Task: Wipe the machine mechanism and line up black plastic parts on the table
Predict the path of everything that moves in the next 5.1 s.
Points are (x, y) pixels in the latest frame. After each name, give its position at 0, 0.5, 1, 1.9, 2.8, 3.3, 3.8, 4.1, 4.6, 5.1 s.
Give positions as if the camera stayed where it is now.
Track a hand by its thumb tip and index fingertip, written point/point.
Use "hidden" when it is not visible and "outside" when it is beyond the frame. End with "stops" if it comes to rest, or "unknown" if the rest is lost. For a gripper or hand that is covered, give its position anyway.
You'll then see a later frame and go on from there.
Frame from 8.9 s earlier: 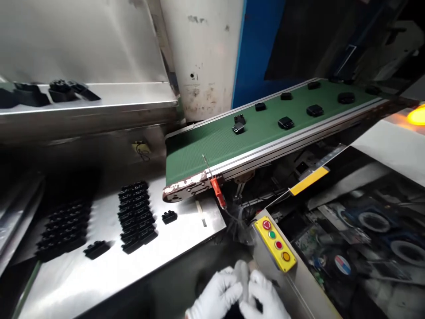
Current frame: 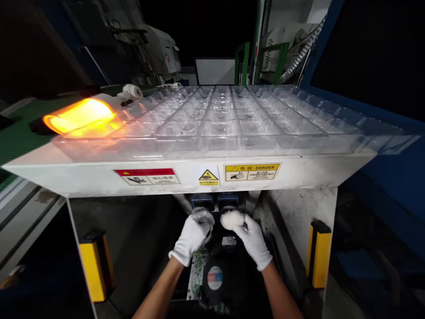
white round pad: hidden hidden hidden hidden (224, 251) (221, 248) (214, 250) (202, 280) (198, 223) (201, 218)
right hand: (235, 225)/(235, 220) (230, 224)/(236, 216) (239, 218)/(238, 218) (239, 217)/(238, 219) (245, 212)/(238, 215) (241, 213)/(235, 216) (236, 223)/(228, 217) (206, 270)/(199, 264) (204, 223)/(204, 222) (207, 219)/(206, 219)

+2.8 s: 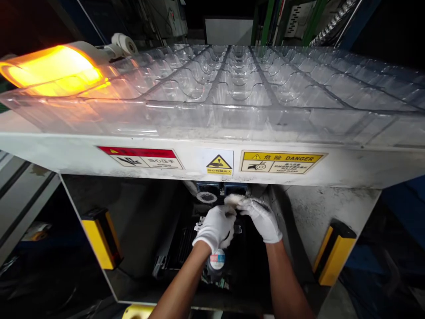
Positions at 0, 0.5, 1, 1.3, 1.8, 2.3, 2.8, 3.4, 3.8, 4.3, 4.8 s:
white round pad: (227, 237) (224, 234) (217, 237) (204, 270) (201, 207) (204, 203) stops
left hand: (230, 213)/(234, 212) (223, 213)/(230, 213) (215, 211)/(222, 207) unknown
right hand: (253, 202)/(245, 204) (249, 204)/(242, 205) (243, 214)/(235, 206) (209, 260)/(202, 255) (208, 209)/(208, 207) (212, 205)/(210, 204) (212, 205)/(214, 202) (210, 210)/(205, 209) (219, 211)/(212, 213) (214, 208)/(212, 208) (214, 205)/(215, 209)

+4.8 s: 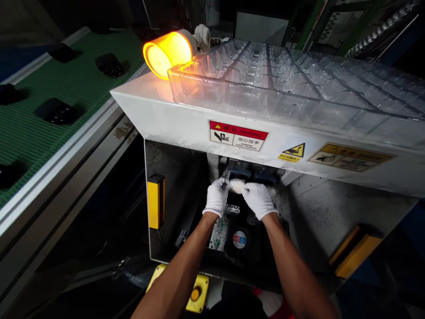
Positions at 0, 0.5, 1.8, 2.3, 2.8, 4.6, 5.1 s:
left hand: (229, 186)/(230, 187) (229, 185)/(228, 186) (230, 183)/(230, 185) (231, 197)/(236, 196) unknown
right hand: (244, 189)/(244, 193) (242, 190)/(243, 194) (244, 190)/(244, 195) (244, 190)/(239, 190) (244, 187)/(238, 186) unknown

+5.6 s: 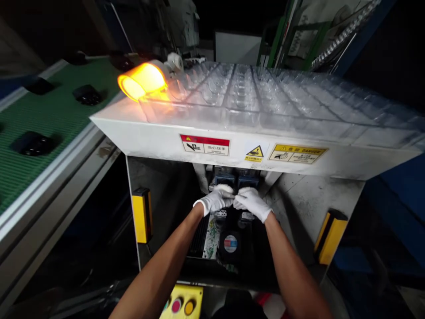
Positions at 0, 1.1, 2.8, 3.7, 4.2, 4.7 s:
black plastic part: hidden hidden hidden hidden outside (212, 301)
left hand: (238, 203)/(232, 203) (219, 194)/(220, 200) unknown
right hand: (234, 196)/(236, 204) (274, 201)/(265, 205) unknown

